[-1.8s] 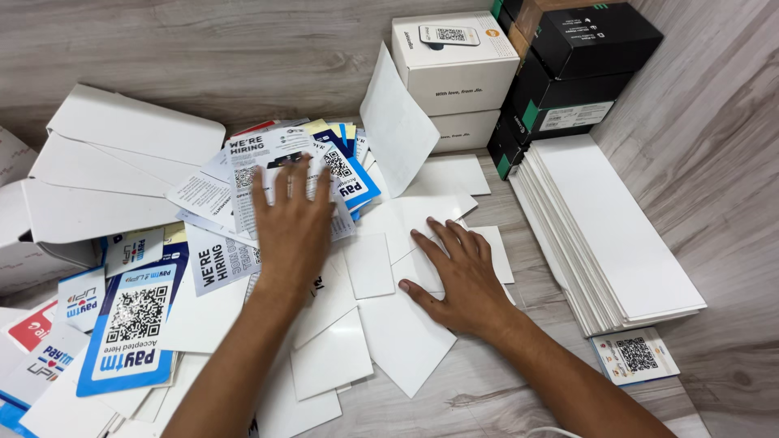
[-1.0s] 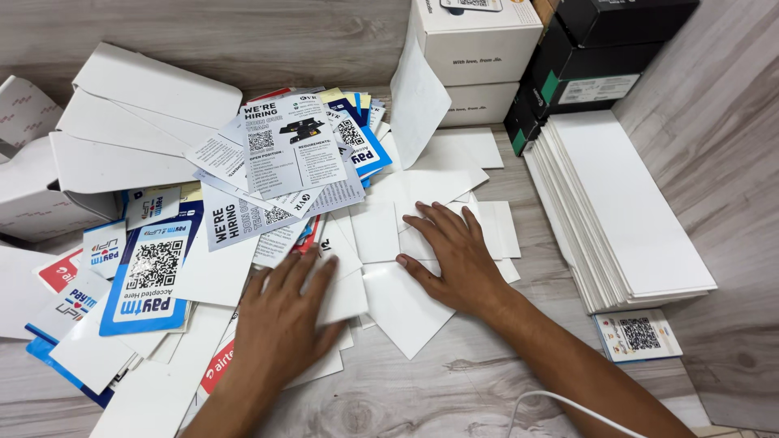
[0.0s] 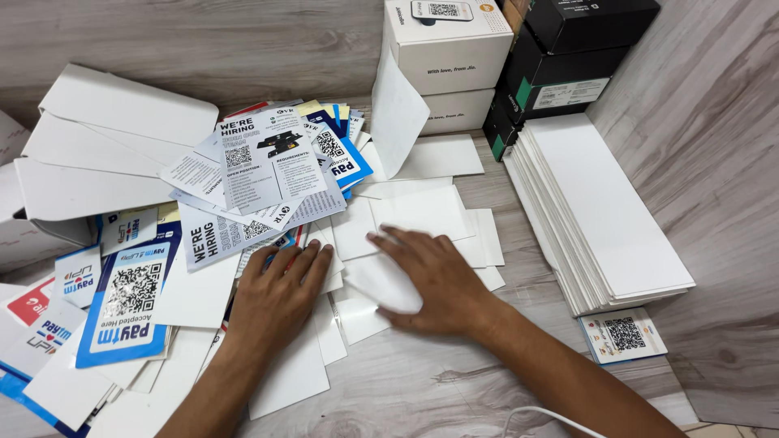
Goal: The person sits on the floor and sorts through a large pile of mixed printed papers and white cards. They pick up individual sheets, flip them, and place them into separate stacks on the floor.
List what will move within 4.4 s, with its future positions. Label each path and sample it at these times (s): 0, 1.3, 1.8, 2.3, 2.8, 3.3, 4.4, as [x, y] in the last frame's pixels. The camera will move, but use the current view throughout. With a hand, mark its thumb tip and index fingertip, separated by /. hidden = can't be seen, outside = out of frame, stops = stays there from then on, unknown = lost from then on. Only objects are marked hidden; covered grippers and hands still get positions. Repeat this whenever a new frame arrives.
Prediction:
bunch of long white cards: [387, 268] [396, 266] [410, 277] [401, 270] [325, 216] [342, 218] [340, 222]
left hand: [309, 270]/[321, 243] [323, 276]/[336, 256] [360, 281]/[379, 252] [332, 285]/[318, 276] [364, 295]/[328, 262] [362, 300]/[339, 259] [367, 314]/[367, 308]
right hand: [378, 317]/[369, 232] [421, 325]/[439, 238] [439, 341]/[461, 243] [582, 171]/[447, 194] [368, 305]/[386, 217] [389, 274]/[392, 234] [367, 325]/[383, 231]

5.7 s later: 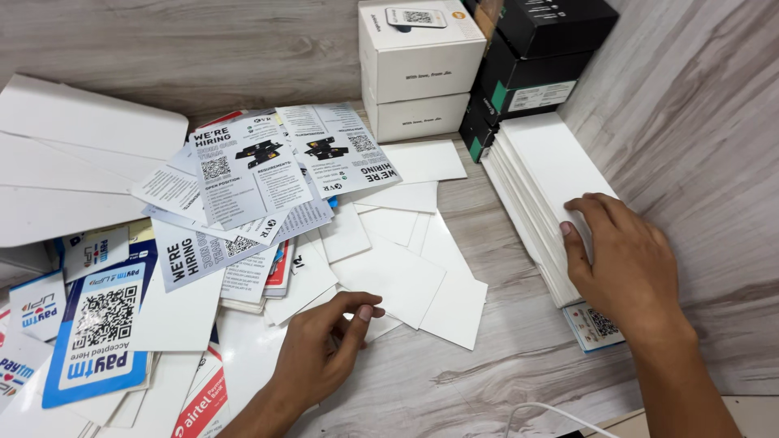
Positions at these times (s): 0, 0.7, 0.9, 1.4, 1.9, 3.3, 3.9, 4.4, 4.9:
bunch of long white cards: [389, 277] [389, 277] [397, 264] [421, 238] [482, 261] [419, 227] [412, 209] [573, 201] [585, 197]
left hand: [367, 312]/[376, 304] [359, 322]/[369, 294] [358, 321]/[368, 293] [360, 317]/[372, 284] [372, 338]/[389, 283] [369, 315]/[372, 289] [389, 331]/[394, 300] [384, 327]/[391, 299] [382, 323]/[390, 302]
right hand: [568, 230]/[574, 207] [407, 345]/[411, 248] [418, 331]/[417, 256] [444, 269]/[430, 248] [458, 307]/[503, 287] [416, 291]/[449, 219] [412, 307]/[466, 215] [571, 224]/[579, 199] [562, 213]/[569, 194]

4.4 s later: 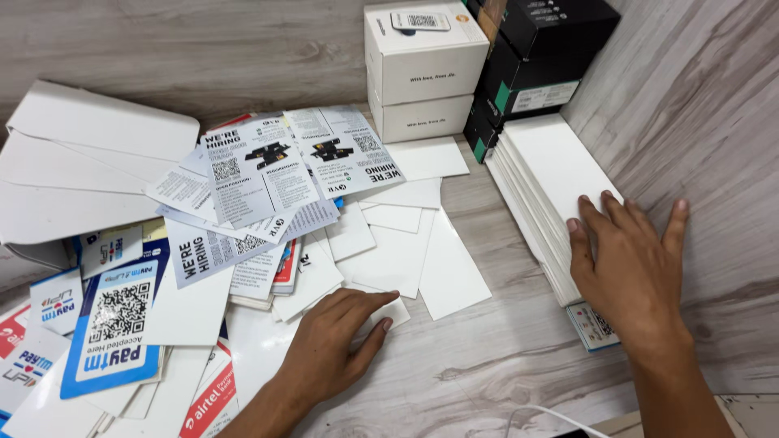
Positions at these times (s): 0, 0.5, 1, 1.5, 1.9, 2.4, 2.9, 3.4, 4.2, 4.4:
bunch of long white cards: hidden [346, 232] [346, 232] [346, 232] [346, 239] [346, 222] [372, 248] [355, 310] [441, 198] [435, 215]
left hand: [385, 325]/[392, 297] [384, 320]/[391, 299] [344, 295]/[335, 265] [353, 294]/[330, 260] [314, 276]/[325, 243] [325, 252]/[333, 222] [378, 282]/[390, 261] [337, 322]/[313, 309] [321, 301]/[308, 305] [334, 291]/[309, 292]
right hand: [575, 224]/[583, 199] [565, 213]/[573, 193] [428, 267]/[434, 219] [393, 296]/[401, 231] [397, 289]/[406, 232] [396, 290]/[405, 232] [401, 292]/[419, 214] [418, 264]/[412, 250] [465, 238]/[463, 229] [454, 244]/[447, 234]

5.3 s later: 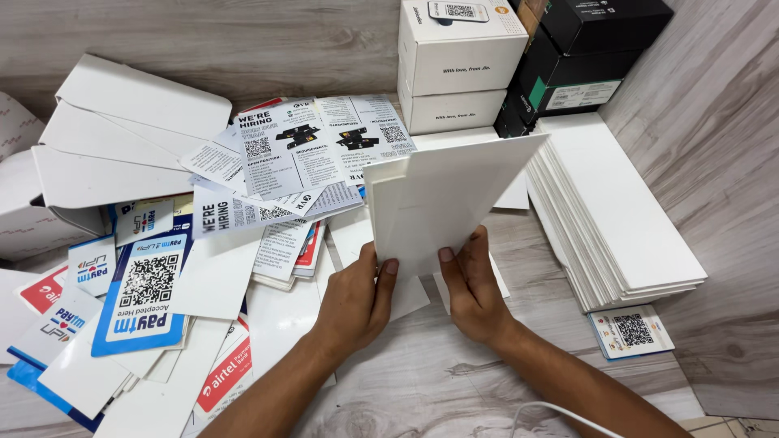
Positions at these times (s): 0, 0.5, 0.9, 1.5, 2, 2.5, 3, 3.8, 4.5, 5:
bunch of long white cards: [441, 204] [426, 201] [475, 216] [653, 113] [614, 202] [614, 194] [621, 195] stops
bunch of long white cards: [457, 183] [457, 183] [457, 183] [457, 183] [457, 183] [457, 183] [446, 183] [429, 159] [429, 210] [430, 230]
left hand: [393, 263]/[390, 248] [403, 275]/[394, 243] [419, 315]/[431, 248] [429, 301]/[428, 244] [424, 298]/[433, 256] [415, 288]/[423, 273] [402, 279]/[402, 246] [402, 278]/[402, 249] [424, 305]/[412, 269] [412, 281]/[377, 229]
right hand: [442, 253]/[443, 242] [420, 267]/[434, 212] [400, 306]/[446, 207] [591, 215]/[686, 153] [597, 249]/[614, 243] [593, 225]/[601, 223] [481, 229]/[479, 186] [440, 184]/[427, 153] [430, 232]/[438, 188] [423, 271]/[453, 202]

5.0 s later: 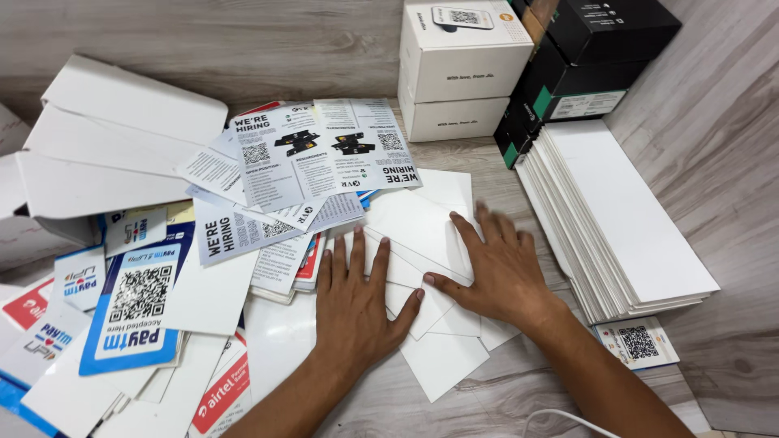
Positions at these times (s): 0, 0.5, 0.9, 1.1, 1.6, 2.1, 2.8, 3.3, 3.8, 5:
bunch of long white cards: [438, 243] [450, 243] [458, 250] [458, 247] [505, 183] [504, 167] [416, 204] [379, 255] [376, 238] [361, 233]
bunch of long white cards: hidden hidden [468, 348] [450, 317] [467, 235] [463, 207] [409, 210] [344, 260] [335, 257] [314, 244]
left hand: [417, 292]/[380, 239] [420, 310]/[389, 251] [438, 320]/[416, 263] [442, 328]/[418, 262] [432, 309]/[416, 255] [427, 295]/[391, 232] [393, 279]/[389, 274] [358, 269]/[381, 258] [381, 270]/[374, 256] [364, 268]/[363, 264]
right hand: [427, 282]/[456, 211] [439, 263]/[496, 244] [456, 237]/[478, 236] [448, 242]/[457, 244] [504, 202]/[513, 194] [486, 237]/[500, 199] [431, 256]/[441, 232] [388, 286]/[412, 218] [385, 316]/[405, 229] [381, 299]/[395, 234]

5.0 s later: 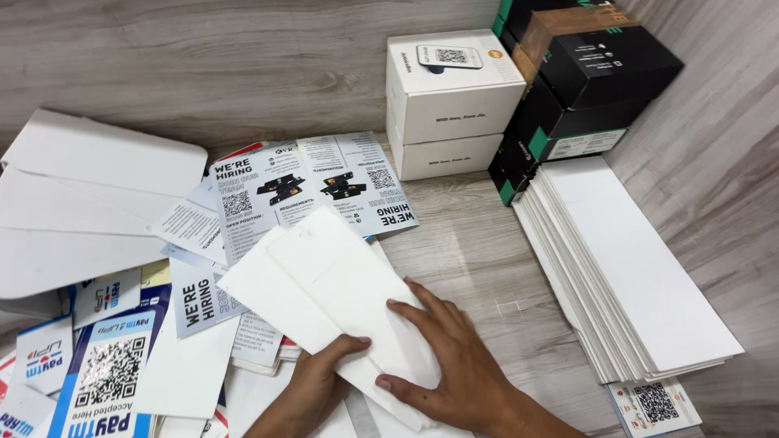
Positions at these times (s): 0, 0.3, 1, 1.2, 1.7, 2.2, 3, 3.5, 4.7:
bunch of long white cards: [355, 304] [365, 296] [444, 241] [638, 218] [644, 244] [647, 254] [647, 254] [647, 254] hidden
bunch of long white cards: [304, 316] [308, 314] [346, 307] [351, 311] [346, 306] [351, 305] [319, 311] [397, 298] [637, 261]
left hand: [361, 338]/[360, 323] [368, 351]/[365, 321] [372, 340]/[334, 325] [372, 344]/[346, 322] [372, 342]/[339, 321] [362, 330]/[339, 313] [350, 336]/[375, 290] [315, 322]/[381, 302] [396, 364]/[397, 348]
right hand: [379, 384]/[394, 302] [388, 376]/[409, 289] [465, 344]/[478, 278] [597, 329]/[632, 273] [636, 306]/[634, 289] [433, 380]/[449, 312] [370, 408]/[376, 330] [437, 394]/[443, 340] [461, 364]/[464, 317]

